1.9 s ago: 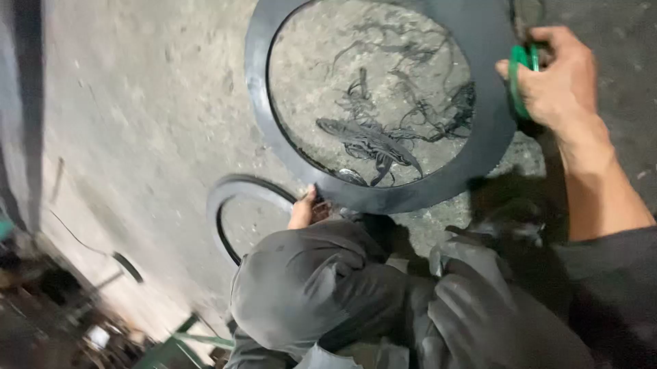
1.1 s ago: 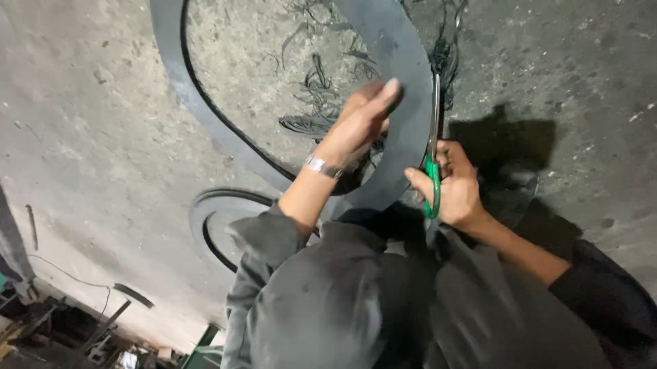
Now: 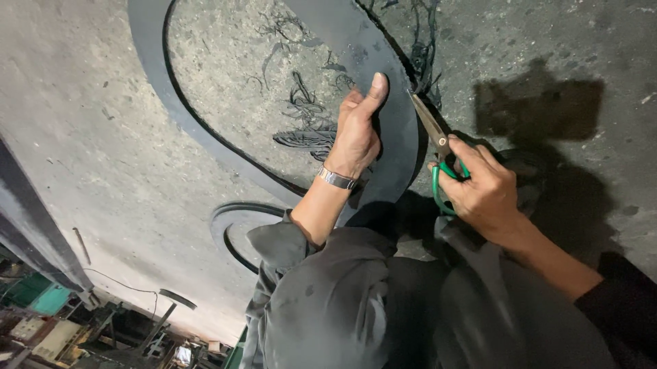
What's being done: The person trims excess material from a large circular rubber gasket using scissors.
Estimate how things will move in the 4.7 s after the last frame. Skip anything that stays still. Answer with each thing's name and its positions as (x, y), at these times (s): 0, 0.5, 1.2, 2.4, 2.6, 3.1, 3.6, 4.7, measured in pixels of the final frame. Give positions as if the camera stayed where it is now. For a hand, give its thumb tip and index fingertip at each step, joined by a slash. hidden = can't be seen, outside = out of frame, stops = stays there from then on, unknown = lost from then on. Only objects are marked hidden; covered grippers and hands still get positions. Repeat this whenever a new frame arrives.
large black rubber ring gasket: (375, 59) (374, 61) (370, 62) (379, 71) (382, 58) (353, 44) (318, 20) (340, 29)
green-handled scissors: (443, 146) (440, 141) (433, 103) (410, 67) (425, 47) (451, 101) (416, 85) (376, 23)
left hand: (378, 78)/(387, 75) (383, 82)/(389, 82) (386, 84)/(393, 73) (417, 129)/(399, 143) (406, 123)/(387, 136) (321, 37)/(341, 34) (326, 47)/(343, 37) (369, 75)/(380, 63)
right hand: (435, 168)/(443, 148) (432, 166)/(434, 156) (430, 136)/(432, 126) (403, 92)/(407, 71) (416, 72)/(424, 44) (453, 134)/(454, 101) (419, 119)/(416, 112) (378, 53)/(386, 25)

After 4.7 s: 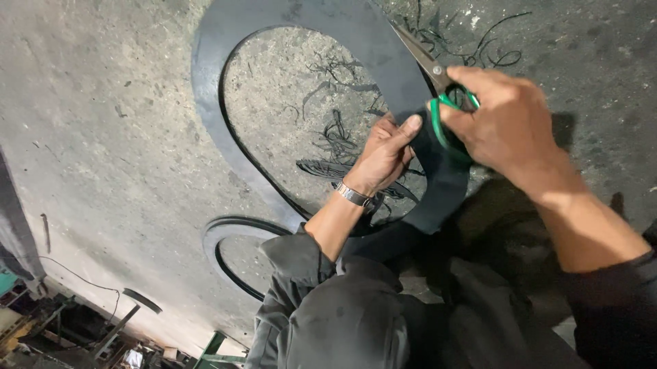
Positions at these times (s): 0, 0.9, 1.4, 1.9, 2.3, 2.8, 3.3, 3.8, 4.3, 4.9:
large black rubber ring gasket: (395, 72) (369, 89) (360, 95) (357, 93) (394, 78) (462, 105) (470, 108) (414, 132) (413, 110) (410, 89)
green-handled scissors: (439, 77) (478, 165) (444, 170) (433, 163) (442, 80) (488, 60) (497, 51) (435, 160) (454, 158) (452, 180)
left hand: (415, 118)/(424, 108) (360, 105)/(390, 109) (347, 113)/(376, 119) (351, 118)/(376, 124) (408, 138)/(424, 127) (343, 243)/(329, 225) (359, 243)/(345, 237) (289, 241)/(271, 229) (405, 120)/(410, 117) (398, 97)/(400, 92)
right hand: (436, 103)/(447, 80) (469, 182)/(476, 155) (454, 190)/(451, 155) (437, 189)/(439, 155) (417, 112)/(441, 59) (465, 85)/(497, 45) (471, 75)/(498, 37) (415, 179)/(430, 151) (437, 181)/(462, 154) (444, 198)/(458, 172)

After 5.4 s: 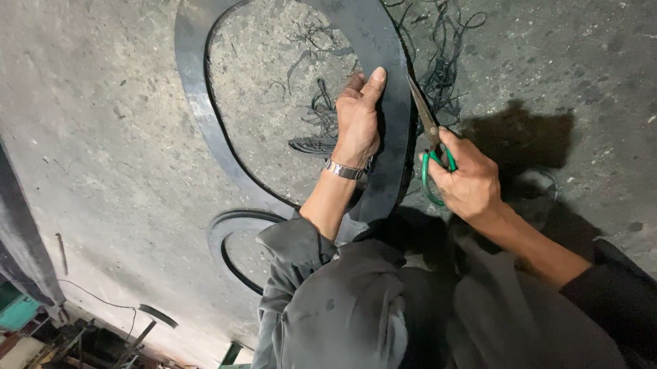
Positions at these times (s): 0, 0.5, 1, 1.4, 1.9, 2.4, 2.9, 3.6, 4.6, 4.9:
large black rubber ring gasket: (388, 62) (393, 63) (394, 65) (392, 66) (396, 78) (383, 59) (378, 54) (378, 53) (397, 68) (407, 71)
green-handled scissors: (434, 136) (432, 117) (436, 127) (433, 112) (440, 73) (445, 119) (437, 92) (413, 27) (406, 31) (434, 62)
left hand: (379, 72)/(383, 68) (385, 76)/(390, 76) (386, 76)/(392, 74) (385, 81)/(392, 77) (393, 102)/(397, 95) (363, 68)/(369, 63) (376, 76)/(381, 62) (379, 84)/(385, 68) (311, 233)/(317, 234) (280, 240)/(279, 233)
right hand: (428, 159)/(442, 129) (422, 137)/(436, 108) (428, 148)/(444, 119) (425, 135)/(441, 105) (428, 97)/(444, 66) (437, 142)/(451, 110) (436, 118)/(438, 88) (413, 50)/(421, 17) (392, 57)/(410, 15) (416, 89)/(434, 52)

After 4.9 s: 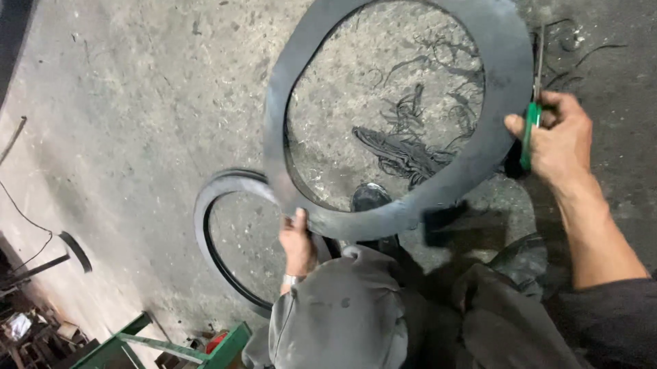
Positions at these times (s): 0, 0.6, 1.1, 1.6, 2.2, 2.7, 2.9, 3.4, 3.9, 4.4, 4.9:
large black rubber ring gasket: (505, 103) (460, 142) (473, 128) (474, 131) (474, 128) (472, 126) (473, 125) (476, 128) (469, 118) (471, 116) (466, 110)
green-handled scissors: (535, 105) (462, 191) (500, 200) (491, 199) (490, 183) (496, 159) (504, 155) (519, 174) (505, 169) (505, 150) (504, 129)
left hand: (300, 209)/(299, 203) (404, 149)/(408, 142) (468, 120)/(474, 120) (469, 122)/(474, 123) (470, 126)/(470, 122) (469, 129)/(470, 125) (469, 132)/(471, 132) (449, 93)/(471, 92) (455, 92)/(460, 99) (460, 96)/(465, 103) (462, 98)/(469, 102)
right hand: (508, 120)/(536, 97) (434, 202)/(450, 184) (485, 214)/(512, 194) (475, 214)/(500, 194) (473, 202)/(491, 183) (484, 175)/(508, 157) (489, 170)/(512, 149) (507, 189)/(521, 172) (489, 187)/(516, 162) (488, 171)/(516, 143) (495, 154)/(510, 129)

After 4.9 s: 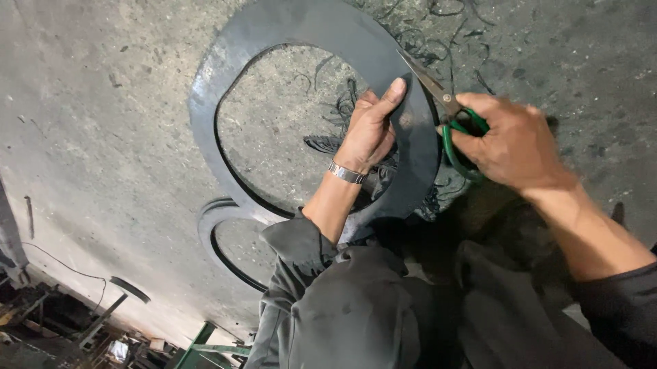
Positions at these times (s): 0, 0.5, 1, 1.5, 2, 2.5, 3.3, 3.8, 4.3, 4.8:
large black rubber ring gasket: (406, 92) (386, 80) (387, 78) (390, 68) (414, 33) (416, 71) (390, 130) (395, 132) (398, 132) (402, 133)
green-handled scissors: (450, 104) (437, 69) (433, 45) (425, 51) (497, 67) (478, 137) (430, 184) (440, 194) (442, 191) (437, 175)
left hand: (396, 82)/(407, 82) (397, 93)/(403, 105) (398, 94)/(388, 109) (390, 94)/(397, 78) (297, 207)/(281, 211) (280, 219)/(288, 221) (384, 114)/(391, 124) stops
right hand: (446, 133)/(456, 101) (442, 92)/(450, 63) (432, 70)/(445, 28) (407, 78)/(422, 44) (473, 88)/(496, 59) (451, 141)/(473, 112) (420, 205)/(437, 178) (433, 213)/(448, 188) (432, 210)/(449, 186) (426, 196)/(438, 176)

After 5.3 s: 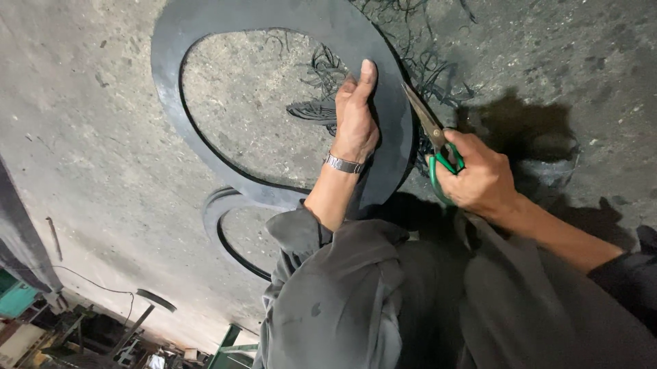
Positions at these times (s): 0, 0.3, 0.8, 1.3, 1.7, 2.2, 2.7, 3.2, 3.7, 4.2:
large black rubber ring gasket: (386, 82) (388, 83) (389, 81) (385, 75) (373, 64) (362, 54) (369, 42) (386, 49) (372, 59) (340, 102)
green-handled scissors: (438, 138) (432, 130) (426, 114) (423, 78) (411, 51) (393, 17) outside outside (393, 49) (377, 141)
left hand: (367, 63)/(379, 67) (369, 67)/(379, 69) (371, 68)/(379, 66) (372, 67)/(380, 64) (373, 73)/(383, 72) (375, 78)/(381, 83) (388, 76)/(395, 76) (283, 194)/(265, 199) (265, 211)/(274, 206) (301, 138)/(310, 126)
right hand: (433, 158)/(446, 132) (424, 153)/(437, 124) (417, 136)/(433, 110) (420, 104)/(431, 81) (419, 71)/(423, 44) (399, 35)/(402, 2) (378, 24)/outside (382, 38)/outside (380, 78)/(393, 44) (360, 162)/(368, 139)

